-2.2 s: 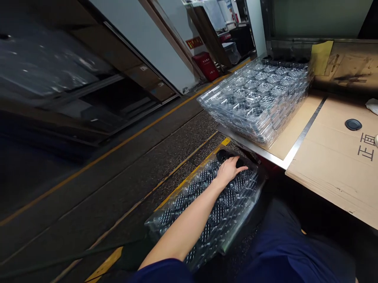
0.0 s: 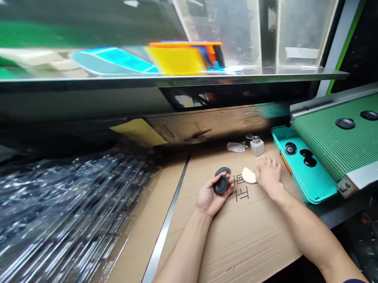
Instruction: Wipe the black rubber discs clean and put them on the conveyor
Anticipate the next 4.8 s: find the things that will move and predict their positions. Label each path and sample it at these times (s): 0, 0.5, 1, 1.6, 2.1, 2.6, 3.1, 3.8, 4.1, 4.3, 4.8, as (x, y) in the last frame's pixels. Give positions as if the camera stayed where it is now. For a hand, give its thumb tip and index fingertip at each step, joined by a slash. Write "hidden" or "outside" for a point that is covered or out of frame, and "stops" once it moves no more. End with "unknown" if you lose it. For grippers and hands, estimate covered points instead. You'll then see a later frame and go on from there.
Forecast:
black rubber disc: (221, 185) (230, 185) (231, 181) (226, 178) (230, 180) (227, 183) stops
small white cloth: (267, 159) (256, 134) (256, 135) (226, 180) (232, 180) hidden hidden hidden hidden hidden hidden
left hand: (221, 175)/(225, 173) (228, 177)/(239, 173) (228, 173)/(237, 170) (222, 172)/(231, 168) (226, 173)/(234, 169) (227, 174)/(232, 172) (227, 174)/(236, 172) (226, 173)/(236, 168) (228, 174)/(237, 169) (227, 174)/(235, 173) (228, 175)/(235, 174)
right hand: (258, 168)/(261, 164) (260, 132)/(259, 134) (259, 133)/(259, 135) (229, 183)/(229, 181) (233, 181)/(233, 183) (228, 181)/(228, 185) (231, 187)/(232, 189) (230, 180)/(229, 182) (232, 182)/(232, 184) stops

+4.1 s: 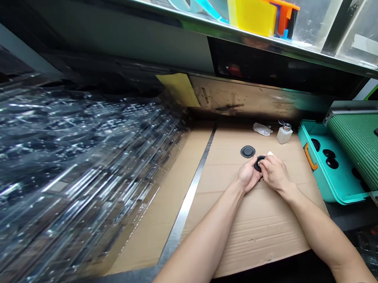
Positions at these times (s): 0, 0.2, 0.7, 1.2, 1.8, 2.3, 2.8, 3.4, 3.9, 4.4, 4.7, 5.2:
black rubber disc: (259, 164) (257, 163) (258, 164) (260, 165) (261, 167) (256, 162) (250, 160) (258, 166) (258, 165) (260, 167) (260, 167) (249, 161)
small white cloth: hidden hidden hidden hidden hidden (267, 160) (278, 150) (263, 161) (260, 161) (263, 168) (262, 167) (284, 152)
left hand: (257, 155)/(267, 154) (256, 155)/(265, 156) (256, 156)/(265, 157) (257, 156)/(265, 158) (259, 157)/(266, 159) (250, 153)/(260, 153) (243, 148)/(261, 154) (253, 150)/(263, 164) (255, 151)/(259, 164) (254, 153)/(262, 162) (255, 153)/(261, 163) (244, 153)/(257, 153)
right hand: (260, 164)/(258, 166) (259, 164)/(256, 167) (259, 166)/(256, 168) (261, 164)/(259, 167) (261, 159)/(258, 161) (270, 158)/(266, 159) (279, 151)/(276, 150) (263, 164)/(260, 163) (261, 164)/(258, 165) (262, 169)/(259, 172) (262, 168)/(259, 170) (283, 151)/(280, 150)

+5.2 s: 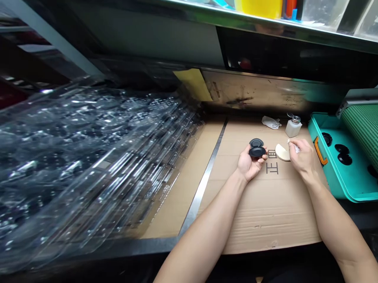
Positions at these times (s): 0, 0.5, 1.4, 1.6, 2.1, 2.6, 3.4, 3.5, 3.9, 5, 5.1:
black rubber disc: (257, 153) (257, 153) (264, 154) (264, 154) stops
small white cloth: (292, 145) (292, 144) (295, 116) (294, 116) (255, 148) (256, 150) (258, 153) (281, 138) (286, 141) (272, 146) (263, 150)
left hand: (252, 145)/(264, 145) (251, 140)/(268, 143) (257, 141)/(273, 148) (258, 141)/(273, 148) (255, 142)/(266, 154) (257, 144)/(272, 154) (257, 142)/(270, 151) (255, 142)/(271, 152) (254, 140)/(272, 151) (255, 142)/(270, 151) (256, 141)/(268, 155)
right hand: (291, 143)/(288, 143) (293, 143)/(291, 142) (301, 116)/(299, 117) (301, 114)/(300, 116) (264, 153)/(261, 156) (265, 154)/(261, 157) (267, 153)/(264, 157) (283, 142)/(280, 144) (289, 141)/(286, 141) (280, 145)/(278, 146) (271, 151)/(269, 152)

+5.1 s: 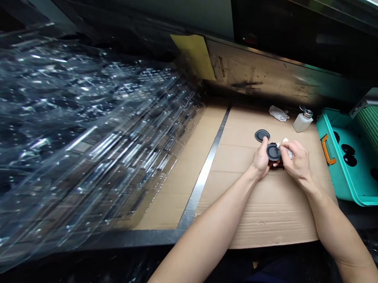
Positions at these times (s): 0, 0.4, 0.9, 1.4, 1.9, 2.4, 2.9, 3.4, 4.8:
black rubber disc: (273, 153) (275, 154) (270, 150) (269, 147) (270, 147) (274, 148) (282, 144) (282, 144) hidden
small white cloth: (281, 147) (274, 151) (301, 142) (303, 142) (305, 143) (306, 151) stops
left hand: (266, 135)/(277, 150) (271, 139)/(279, 152) (261, 137)/(274, 141) (260, 138)/(270, 140) (264, 136)/(273, 140) (268, 136)/(273, 142) (275, 141)/(281, 143) (275, 139)/(278, 142) unknown
right hand: (282, 147)/(279, 148) (278, 152)/(274, 155) (301, 141)/(298, 142) (304, 141)/(301, 142) (305, 141)/(303, 142) (277, 154)/(274, 150) (289, 141)/(284, 141) (291, 141)/(286, 149) unknown

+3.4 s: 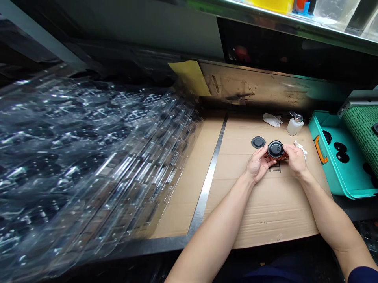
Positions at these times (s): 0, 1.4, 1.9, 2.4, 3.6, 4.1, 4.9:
black rubber disc: (376, 129) (376, 129) (376, 129) (376, 129) (367, 138) (268, 153) (266, 149)
cream half-round sponge: (283, 150) (283, 150) (283, 150) (283, 150) hidden (284, 144) (273, 139)

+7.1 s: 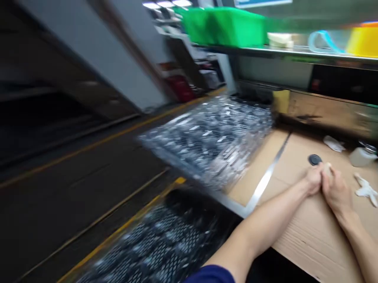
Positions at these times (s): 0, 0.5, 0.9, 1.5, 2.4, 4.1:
black rubber disc: (312, 172) (322, 172) (320, 172) (312, 170) (311, 165) (206, 217)
cream half-round sponge: (327, 168) (327, 169) (324, 166) (342, 168) (324, 183) hidden
left hand: (319, 161)/(325, 165) (320, 159)/(326, 165) (319, 159)/(324, 165) (313, 160)/(324, 165) (315, 159)/(320, 158) unknown
right hand: (322, 170)/(325, 163) (323, 170)/(333, 165) (323, 169)/(331, 164) (345, 168)/(349, 167) (337, 170)/(334, 176) unknown

